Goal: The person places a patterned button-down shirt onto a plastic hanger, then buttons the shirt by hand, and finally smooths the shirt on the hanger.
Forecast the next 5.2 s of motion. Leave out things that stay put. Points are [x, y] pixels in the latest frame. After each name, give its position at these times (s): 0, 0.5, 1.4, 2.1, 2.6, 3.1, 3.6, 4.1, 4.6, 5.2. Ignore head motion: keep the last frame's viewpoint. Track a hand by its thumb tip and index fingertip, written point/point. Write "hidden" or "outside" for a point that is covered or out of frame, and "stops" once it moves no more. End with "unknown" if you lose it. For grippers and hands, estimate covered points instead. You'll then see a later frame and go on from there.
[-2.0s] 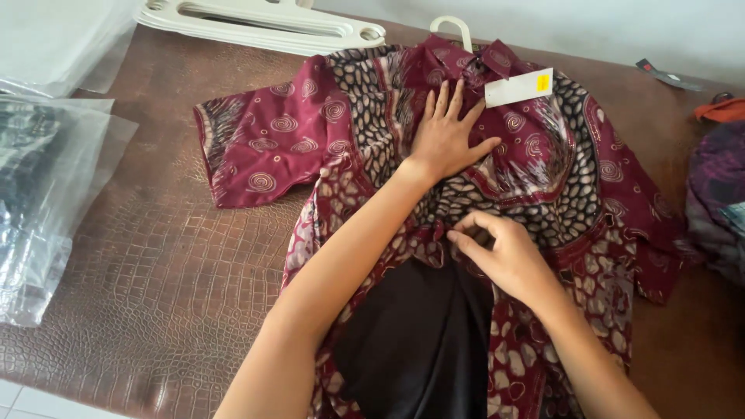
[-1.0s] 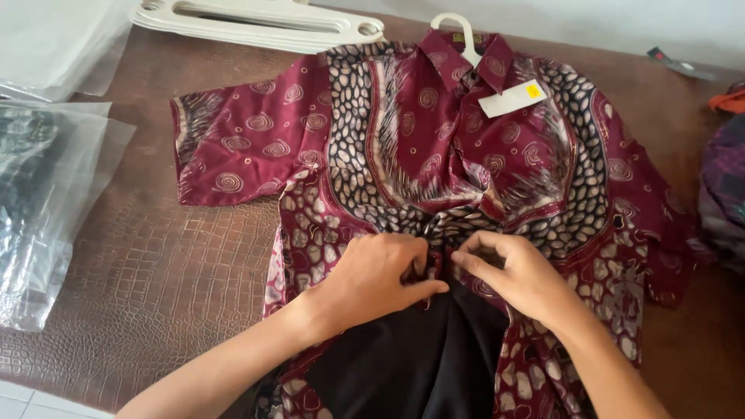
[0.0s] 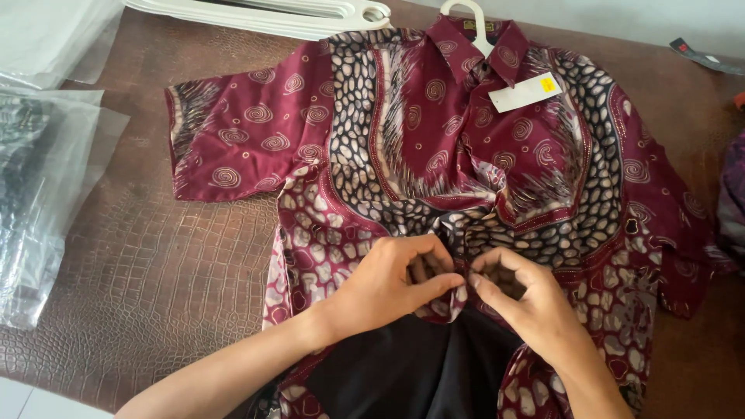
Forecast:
left hand: [457, 282]/[445, 276] [455, 283]/[447, 280] [452, 278]/[442, 277] [453, 282]/[446, 284] [448, 276]/[441, 276] [457, 276]/[449, 276] [449, 266]/[446, 269] [449, 270]/[439, 271] [449, 275]/[438, 274] [448, 265]/[441, 263]
right hand: [473, 282]/[471, 277] [471, 274]/[479, 263] [485, 274]/[475, 269] [481, 283]/[470, 271] [464, 287]/[465, 279] [465, 284]/[473, 271] [457, 279]/[472, 268] stops

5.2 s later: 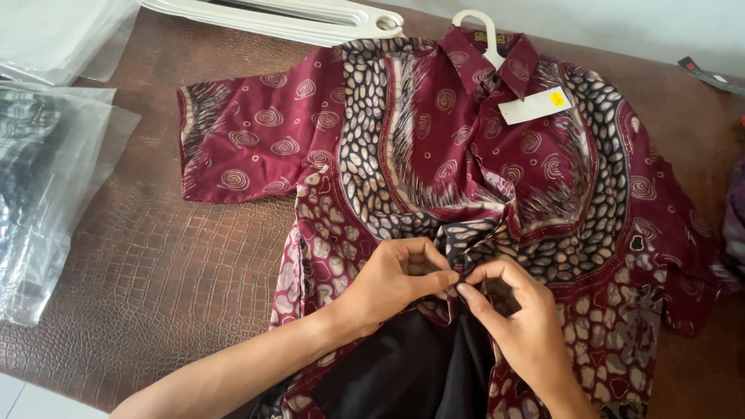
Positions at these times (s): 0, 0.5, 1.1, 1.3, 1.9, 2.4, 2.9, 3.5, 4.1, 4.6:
left hand: [452, 278]/[446, 276] [448, 280]/[440, 274] [455, 289]/[449, 274] [456, 292]/[448, 279] [427, 325]/[416, 305] [478, 382]/[471, 369] [486, 394]/[470, 374] [481, 377]/[464, 362] [470, 322]/[456, 312] [472, 343]/[455, 327]
right hand: [463, 289]/[472, 283] [459, 291]/[471, 282] [466, 291]/[472, 286] [467, 293]/[467, 291] [504, 265]/[497, 266] [490, 270]/[484, 270] [481, 276]/[477, 278] [469, 284]/[462, 283] [489, 338]/[513, 322] [508, 313]/[504, 303]

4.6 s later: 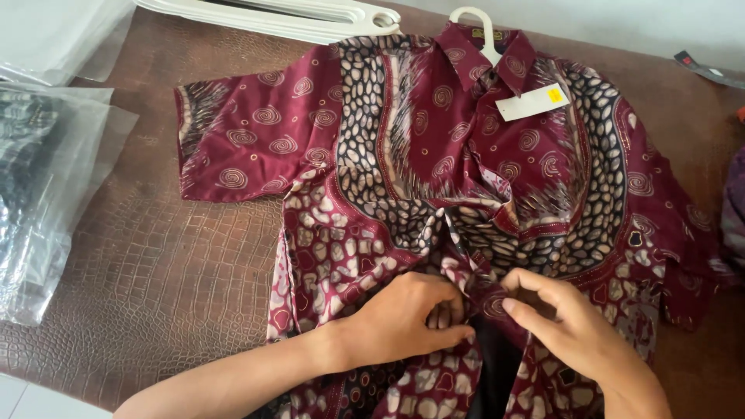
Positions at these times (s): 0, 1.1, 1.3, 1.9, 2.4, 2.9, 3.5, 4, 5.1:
right hand: [504, 308]/[501, 298] [523, 316]/[533, 307] [542, 298]/[547, 300] [548, 344]/[568, 332] [516, 323]/[520, 319] [514, 366]/[520, 316] [536, 347]/[565, 335] [515, 327]/[542, 325] [512, 349]/[507, 324]

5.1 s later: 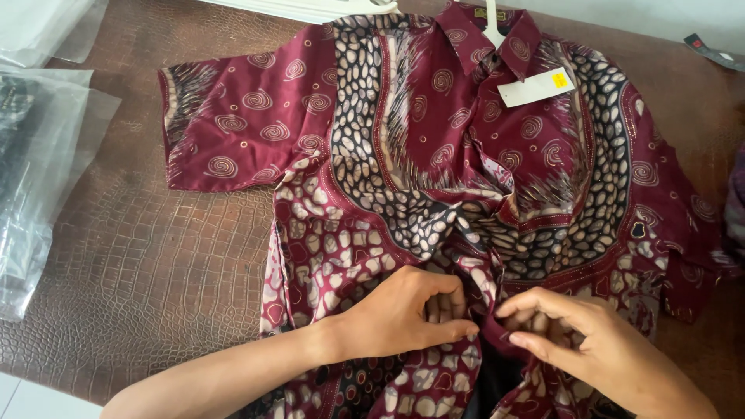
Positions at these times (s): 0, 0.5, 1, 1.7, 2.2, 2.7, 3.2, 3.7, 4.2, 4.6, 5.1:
left hand: [474, 333]/[457, 320] [479, 347]/[459, 331] [483, 354]/[462, 337] [475, 322]/[464, 324] [471, 317]/[459, 322] [470, 310]/[458, 317] [470, 308]/[458, 315] [468, 309]/[459, 314] [470, 304]/[458, 311] [468, 306]/[457, 311] [468, 302]/[457, 303]
right hand: [513, 346]/[508, 319] [507, 330]/[509, 306] [496, 323]/[501, 289] [487, 327]/[488, 294] [488, 328]/[487, 290] [491, 315]/[490, 288] [491, 315]/[490, 277] [484, 316]/[480, 267] [495, 309]/[486, 276] [486, 314]/[485, 282] [476, 314]/[479, 271]

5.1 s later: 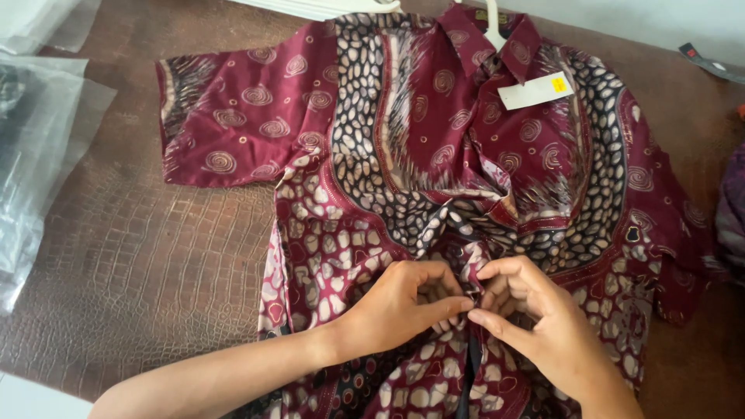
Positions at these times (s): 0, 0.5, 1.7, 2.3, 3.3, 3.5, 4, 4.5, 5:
left hand: [468, 306]/[456, 307] [470, 308]/[455, 307] [460, 313]/[452, 308] [458, 317]/[448, 305] [459, 310]/[465, 296] [459, 310]/[464, 295] [439, 359]/[444, 347] [430, 392]/[432, 380] [450, 356]/[447, 341]
right hand: [475, 318]/[478, 276] [471, 318]/[477, 267] [464, 334]/[459, 271] [470, 335]/[463, 272] [485, 328]/[484, 298] [495, 314]/[501, 306] [488, 344]/[504, 334] [488, 388]/[493, 376] [500, 349]/[510, 342]

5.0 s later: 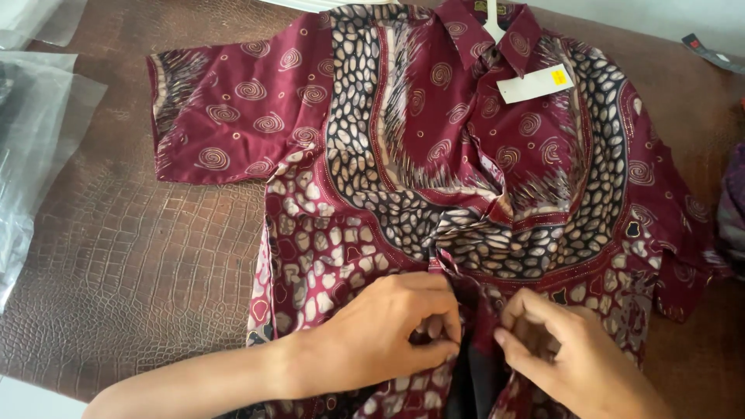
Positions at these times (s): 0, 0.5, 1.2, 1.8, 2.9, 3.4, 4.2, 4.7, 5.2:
left hand: [451, 351]/[447, 335] [459, 344]/[450, 328] [457, 344]/[456, 322] [459, 334]/[459, 317] [454, 321]/[458, 303] [461, 319]/[454, 312] [455, 310]/[446, 305] [453, 309]/[443, 295] [458, 260]/[457, 247]
right hand: [501, 343]/[510, 336] [526, 298]/[548, 302] [483, 341]/[488, 339] [486, 332]/[483, 324] [471, 318]/[472, 312] [461, 329]/[474, 310] [465, 328]/[476, 314] [467, 318]/[474, 311] [463, 273]/[474, 266]

